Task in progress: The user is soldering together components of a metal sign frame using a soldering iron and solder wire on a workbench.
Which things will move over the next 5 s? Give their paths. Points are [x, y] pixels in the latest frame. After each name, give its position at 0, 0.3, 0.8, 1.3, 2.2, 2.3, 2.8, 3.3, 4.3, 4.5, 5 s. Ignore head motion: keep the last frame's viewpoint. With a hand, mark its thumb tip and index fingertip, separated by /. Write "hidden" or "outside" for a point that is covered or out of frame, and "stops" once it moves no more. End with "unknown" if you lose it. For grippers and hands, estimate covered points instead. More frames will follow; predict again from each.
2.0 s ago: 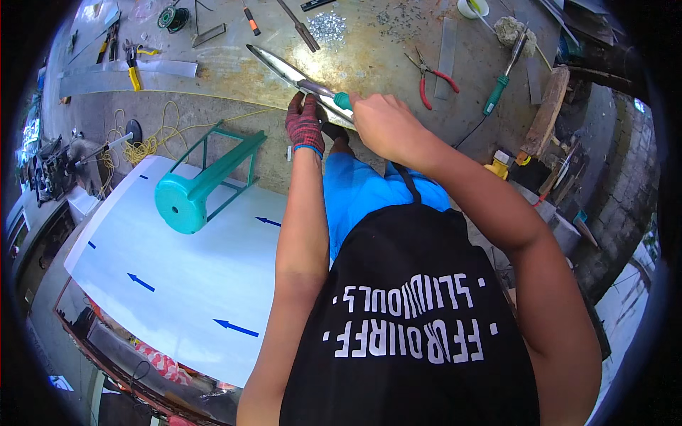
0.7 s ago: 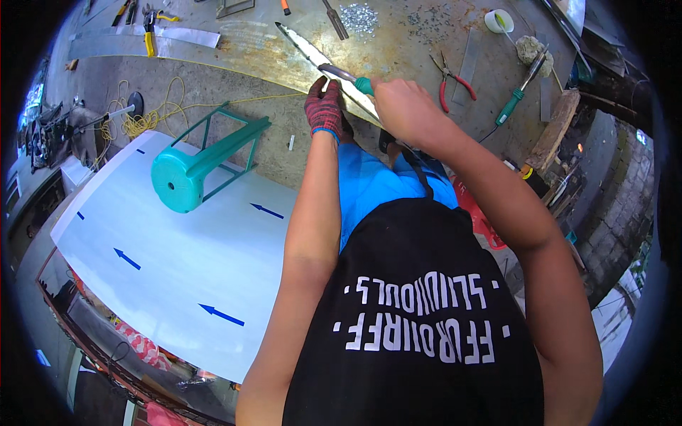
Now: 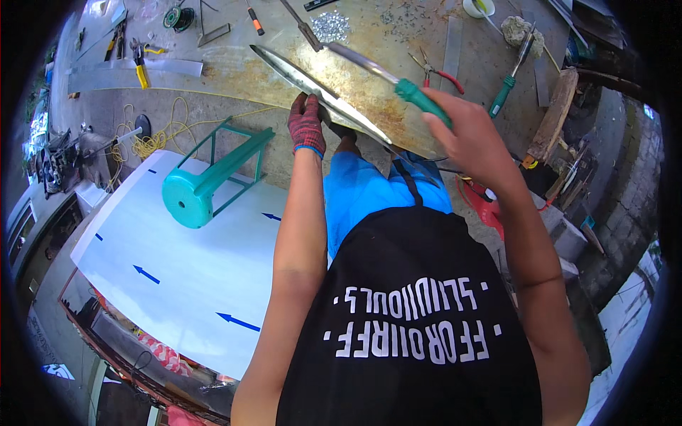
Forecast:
green-handled soldering iron: [405, 89] [498, 108] [350, 107] [322, 110] [329, 107] [328, 106] [328, 97] [334, 98] [331, 94] [334, 95] [336, 99]
right hand: [427, 122]/[423, 95] [498, 138]/[499, 118] [381, 130]/[371, 100] [359, 124]/[355, 98] [365, 131]/[358, 100] [361, 121]/[356, 98] [359, 108]/[352, 98] [362, 114]/[358, 105] stops

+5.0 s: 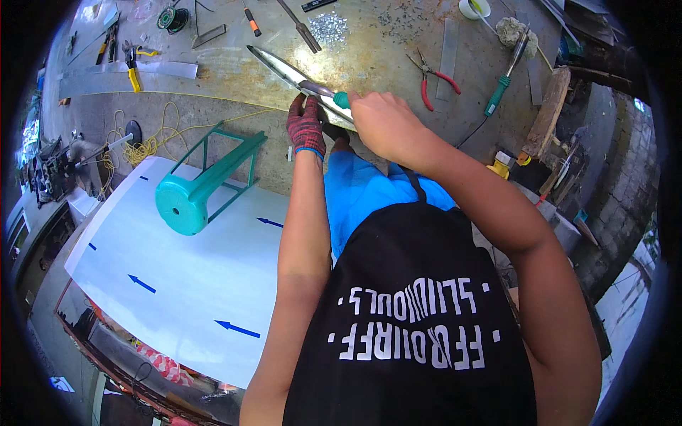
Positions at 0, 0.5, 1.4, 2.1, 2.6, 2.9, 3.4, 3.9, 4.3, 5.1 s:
green-handled soldering iron: [340, 99] [344, 100] [506, 89] [525, 86] stops
long curved metal sign frame piece: [313, 92] [315, 92] [320, 102] [317, 106] [317, 101] [320, 100] [317, 89] [335, 108] stops
left hand: [313, 97]/[305, 94] [313, 96]/[306, 93] [305, 99]/[299, 96] [299, 99]/[296, 95] [301, 99]/[297, 97] [312, 101]/[304, 98] [329, 109]/[314, 98] [345, 135]/[336, 115] [321, 155]/[315, 143] [319, 186]/[315, 180]
right hand: [364, 115]/[357, 100] [365, 116]/[360, 101] [501, 121]/[507, 104] [512, 98]/[520, 97] [517, 98]/[525, 97] [486, 107]/[491, 97] [416, 144]/[414, 129] [409, 155]/[410, 140] [415, 145]/[415, 131] [457, 181]/[456, 170]

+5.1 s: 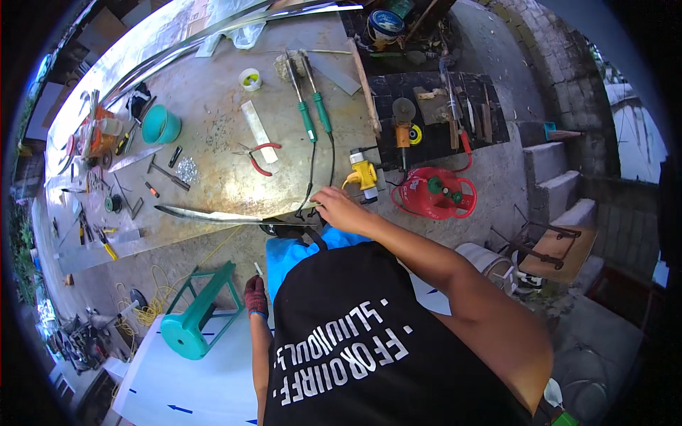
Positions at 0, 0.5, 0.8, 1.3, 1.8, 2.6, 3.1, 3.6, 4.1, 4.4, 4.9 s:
left hand: [259, 278]/[258, 275] [255, 283]/[254, 281] [252, 291]/[252, 290] [252, 280]/[252, 277] [230, 287]/[231, 288] [254, 317]/[253, 314] [261, 322]/[258, 318] [265, 322]/[263, 319] [266, 322]/[264, 322] [275, 318]/[275, 327] [305, 292]/[301, 291]
right hand: [320, 209]/[315, 202] [317, 204]/[313, 199] [309, 203]/[304, 196] [338, 198]/[333, 188] [442, 161]/[445, 154] [444, 135]/[455, 125] [445, 134]/[453, 125] [448, 134]/[454, 125] [447, 134]/[457, 124] [458, 130]/[469, 124] [405, 124]/[405, 111]

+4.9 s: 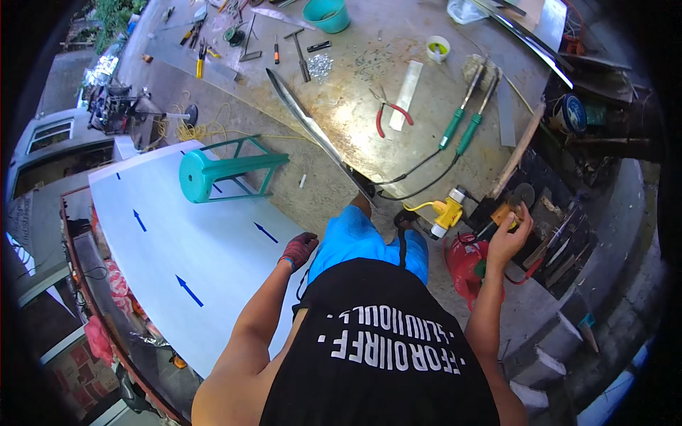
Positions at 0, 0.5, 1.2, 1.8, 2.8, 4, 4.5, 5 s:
long curved metal sign frame piece: [314, 128] [314, 128] [314, 128] [306, 114] [313, 119] stops
left hand: [317, 241]/[315, 237] [311, 196]/[314, 194] [304, 166]/[305, 163] [320, 136]/[313, 128] [325, 129]/[317, 128] [320, 128]/[313, 131] [321, 129]/[314, 127] [327, 130]/[311, 124]
right hand: [516, 215]/[526, 205] [401, 148]/[401, 138] [366, 136]/[365, 130] [341, 141]/[328, 131] [343, 143]/[330, 133] [345, 146]/[328, 133] stops

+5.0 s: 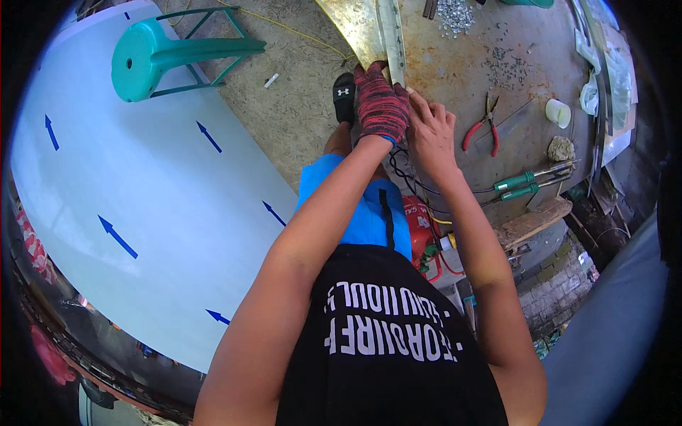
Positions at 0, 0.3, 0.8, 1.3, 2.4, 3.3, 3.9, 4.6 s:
green-handled soldering iron: [535, 187] [535, 187] [535, 187] [535, 187] [526, 182] [536, 86] [537, 75] [537, 77]
long curved metal sign frame piece: [396, 62] [387, 57] [392, 57] [393, 67] [365, 67] [372, 64] stops
left hand: [399, 86]/[380, 63] [391, 86]/[376, 65] [394, 83]/[377, 64] [394, 84]/[378, 69] [383, 79]/[359, 62] [385, 82]/[363, 66] stops
right hand: [415, 127]/[408, 100] [412, 127]/[406, 100] [415, 128]/[408, 99] [419, 128]/[415, 101] [509, 186]/[515, 191] [533, 111]/[542, 105] [536, 100]/[544, 93] [535, 103]/[545, 95]

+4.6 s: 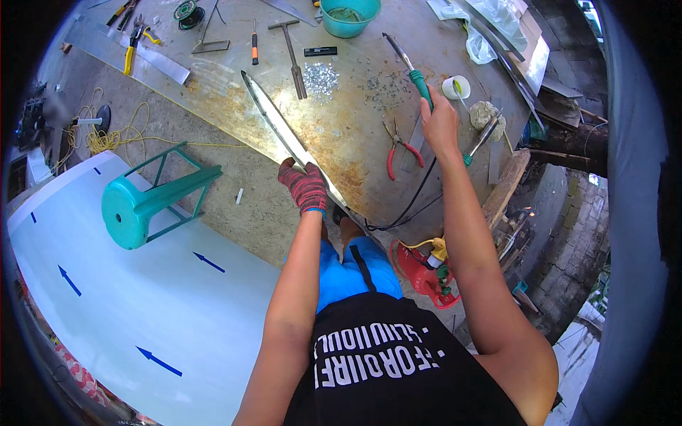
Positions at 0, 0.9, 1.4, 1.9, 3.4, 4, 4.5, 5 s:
green-handled soldering iron: [416, 76] [414, 81] [421, 82] [425, 83] [462, 110] [470, 115] [474, 119] [480, 122]
right hand: [424, 99]/[430, 85] [425, 103]/[428, 91] [431, 104]/[434, 93] [435, 105]/[437, 96] [473, 141]/[454, 135] [478, 145]/[459, 140] [482, 149]/[461, 142] [486, 153]/[466, 141]

